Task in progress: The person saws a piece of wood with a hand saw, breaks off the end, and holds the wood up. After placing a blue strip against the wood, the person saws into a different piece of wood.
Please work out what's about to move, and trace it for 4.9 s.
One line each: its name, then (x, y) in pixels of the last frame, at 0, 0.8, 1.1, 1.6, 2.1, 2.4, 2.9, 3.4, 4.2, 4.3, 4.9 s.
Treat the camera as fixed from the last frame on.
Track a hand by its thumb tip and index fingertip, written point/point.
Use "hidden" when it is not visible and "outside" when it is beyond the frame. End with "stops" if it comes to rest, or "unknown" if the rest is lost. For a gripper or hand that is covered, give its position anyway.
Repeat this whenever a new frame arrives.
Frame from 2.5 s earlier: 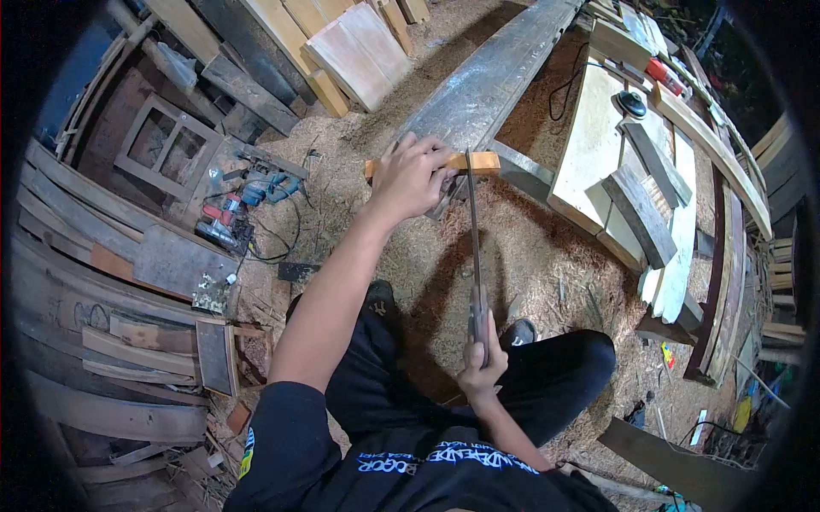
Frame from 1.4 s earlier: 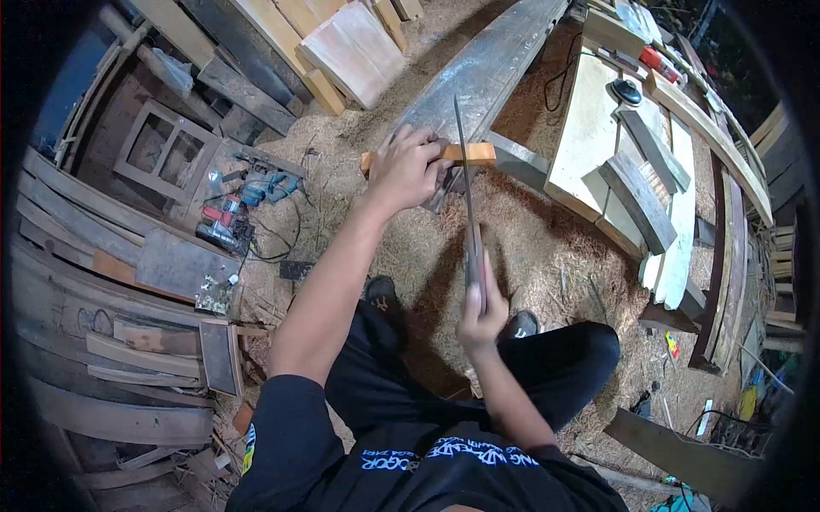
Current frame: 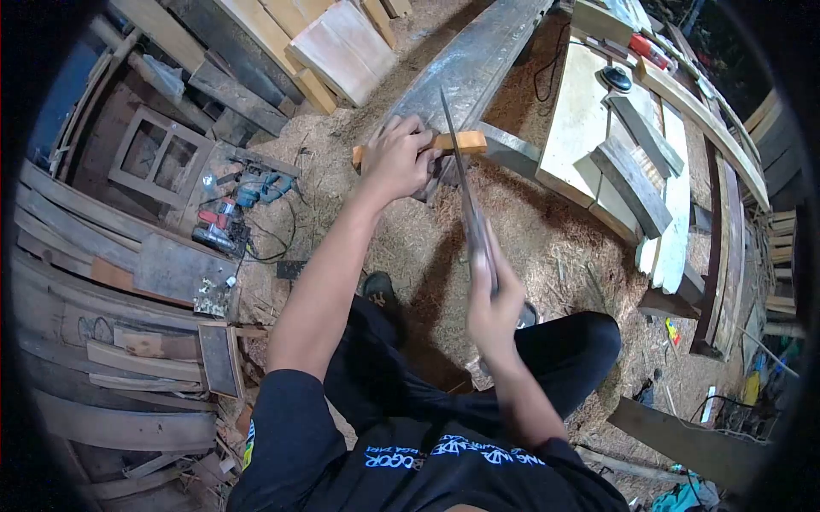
hand saw with wooden handle: (466, 195) (475, 231) (467, 203) (466, 212) (471, 232) (462, 182) (459, 175) (460, 170) (459, 161) (459, 161) (460, 170)
right hand: (478, 260)/(492, 219) (486, 312)/(495, 274) (476, 275)/(486, 242) (475, 292)/(486, 256) (478, 314)/(489, 279) (470, 248)/(480, 219) (468, 243)/(481, 211) (468, 246)/(477, 216) (468, 232)/(478, 201) (464, 242)/(473, 212) (468, 247)/(480, 217)

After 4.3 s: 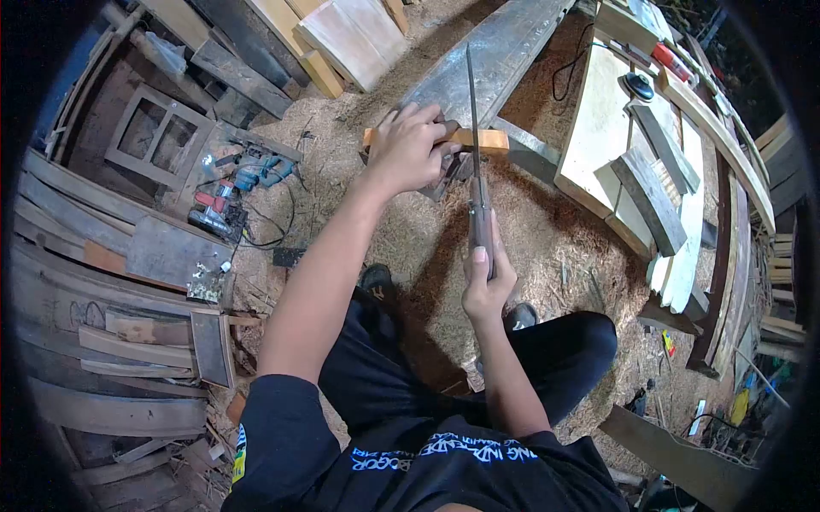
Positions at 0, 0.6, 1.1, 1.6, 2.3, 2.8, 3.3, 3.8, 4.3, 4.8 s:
hand saw with wooden handle: (477, 160) (478, 170) (478, 156) (477, 158) (481, 132) (478, 124) (479, 141) (475, 132) (471, 130) (460, 123)
short orange-brown piece of wood: (437, 137) (436, 136) (435, 133) (437, 133) (437, 131) (434, 125) (435, 134) (433, 126) (436, 122) (424, 121)
left hand: (450, 138)/(445, 123) (454, 140)/(447, 134) (451, 136)/(447, 126) (446, 138)/(446, 124) (446, 132)/(441, 124) (444, 127)/(444, 117) (445, 135)/(445, 127) (450, 130)/(438, 118) (439, 137)/(424, 112) (429, 130)/(418, 114)
right hand: (476, 247)/(488, 215) (482, 254)/(496, 222) (482, 232)/(494, 202) (478, 236)/(491, 206) (496, 180)/(500, 151) (503, 168)/(505, 137) (511, 175)/(506, 149) (509, 188)/(505, 165) (495, 207)/(506, 170) (489, 198)/(496, 164)

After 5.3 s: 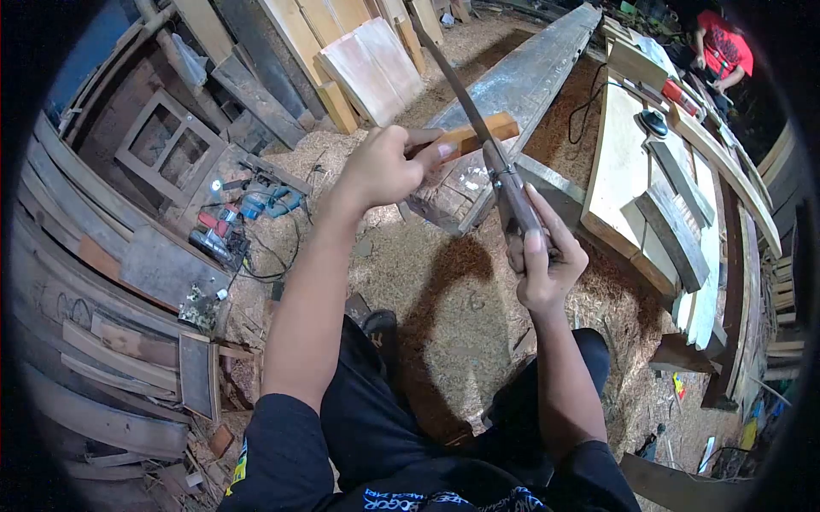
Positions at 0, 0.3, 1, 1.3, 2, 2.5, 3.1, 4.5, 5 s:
hand saw with wooden handle: (488, 142) (499, 139) (557, 120) (581, 131) (547, 136) (546, 135) (631, 104) (619, 129) (618, 130)
short orange-brown piece of wood: (448, 143) (450, 140) (457, 140) (459, 145) (476, 162) (493, 163) (507, 136) (507, 156) (477, 138)
left hand: (447, 151)/(435, 136) (457, 152)/(440, 132) (458, 149)/(443, 139) (467, 160)/(445, 129) (465, 175)/(465, 136) (463, 172)/(463, 131) (377, 126)/(379, 93) (434, 168)/(417, 110) (421, 148)/(415, 119)
right hand: (527, 225)/(530, 185) (543, 204)/(537, 173) (595, 228)/(601, 176) (569, 201)/(577, 169) (537, 175)/(541, 157) (566, 175)/(561, 155) (628, 180)/(637, 140) (609, 193)/(618, 161) (630, 178)/(647, 136)

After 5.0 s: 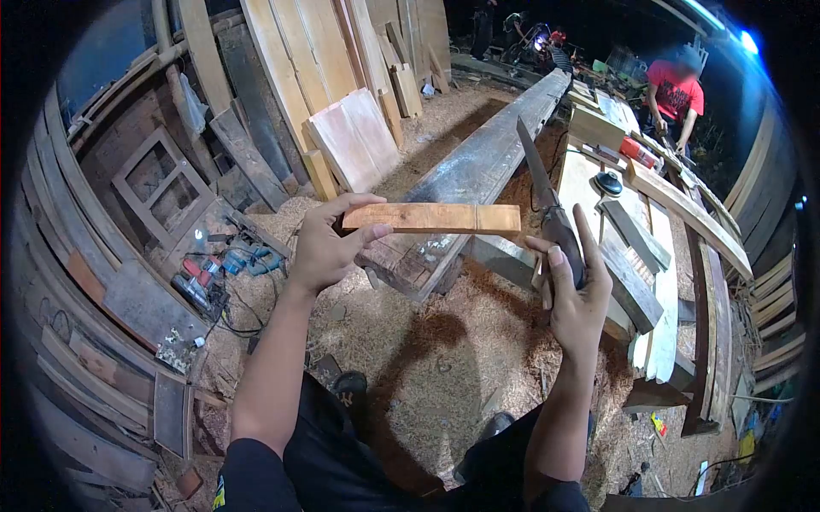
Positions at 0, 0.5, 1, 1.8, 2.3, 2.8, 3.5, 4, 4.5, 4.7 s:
hand saw with wooden handle: (548, 202) (486, 239) (470, 254) (468, 283) (470, 288) (470, 281) (468, 305) (470, 294) (467, 294) (472, 308)
short orange-brown piece of wood: (432, 218) (420, 220) (416, 224) (421, 247) (418, 247) (418, 244) (417, 243) (415, 234) stops
left hand: (386, 226)/(382, 201) (394, 226)/(385, 213) (408, 223)/(402, 204) (425, 256)/(416, 231) (433, 250)/(424, 232) (431, 247)/(422, 231) (432, 246)/(424, 230) (431, 234)/(423, 220) (434, 231)/(426, 220) (436, 234)/(428, 225)
right hand: (558, 241)/(577, 202) (522, 292)/(520, 256) (510, 305)/(504, 274) (491, 358)/(495, 319) (486, 354)/(492, 315) (495, 336)/(496, 302) (483, 384)/(492, 343) (489, 357)/(495, 321) (485, 366)/(491, 329) (493, 372)/(497, 337)

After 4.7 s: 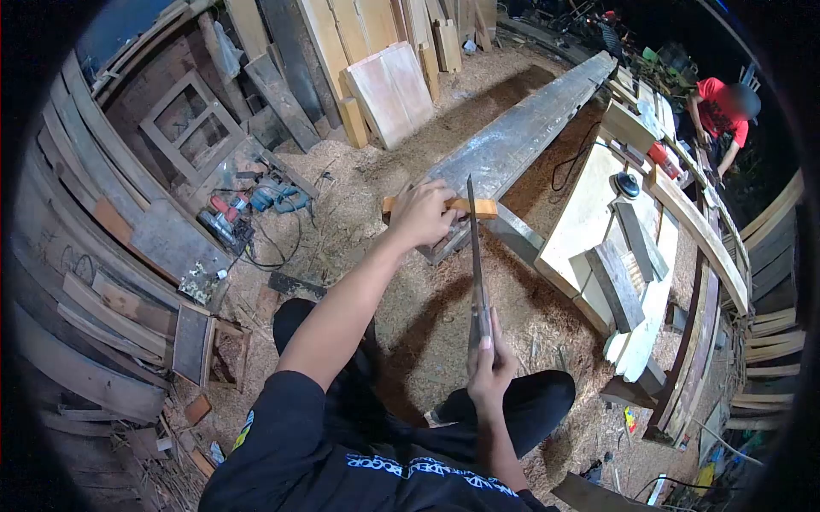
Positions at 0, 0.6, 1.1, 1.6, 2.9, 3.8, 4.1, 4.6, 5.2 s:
hand saw with wooden handle: (478, 279) (475, 253) (476, 249) (474, 240) (479, 246) (479, 269) (477, 277) (478, 284) (480, 274)
right hand: (485, 335)/(494, 307) (478, 308)/(487, 283) (479, 304)/(489, 280) (477, 302)/(487, 276) (480, 303)/(488, 280) (482, 320)/(491, 294) (481, 334)/(489, 308) (483, 321)/(491, 296) (486, 327)/(492, 302)

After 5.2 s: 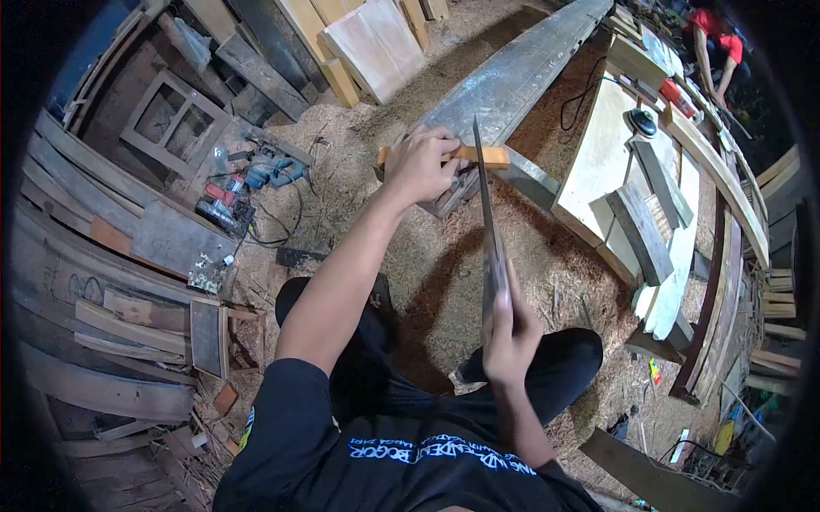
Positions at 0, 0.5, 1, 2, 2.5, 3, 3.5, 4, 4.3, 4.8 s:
hand saw with wooden handle: (491, 228) (490, 224) (489, 221) (490, 219) (487, 206) (487, 195) (486, 188) (485, 179) (488, 246) (486, 211)
right hand: (502, 289)/(508, 259) (502, 285)/(507, 255) (503, 281)/(506, 253) (502, 276)/(511, 248) (497, 268)/(503, 238) (496, 255)/(503, 227) (497, 247)/(501, 221) (493, 237)/(495, 217) (496, 319)/(504, 290) (491, 274)/(499, 244)

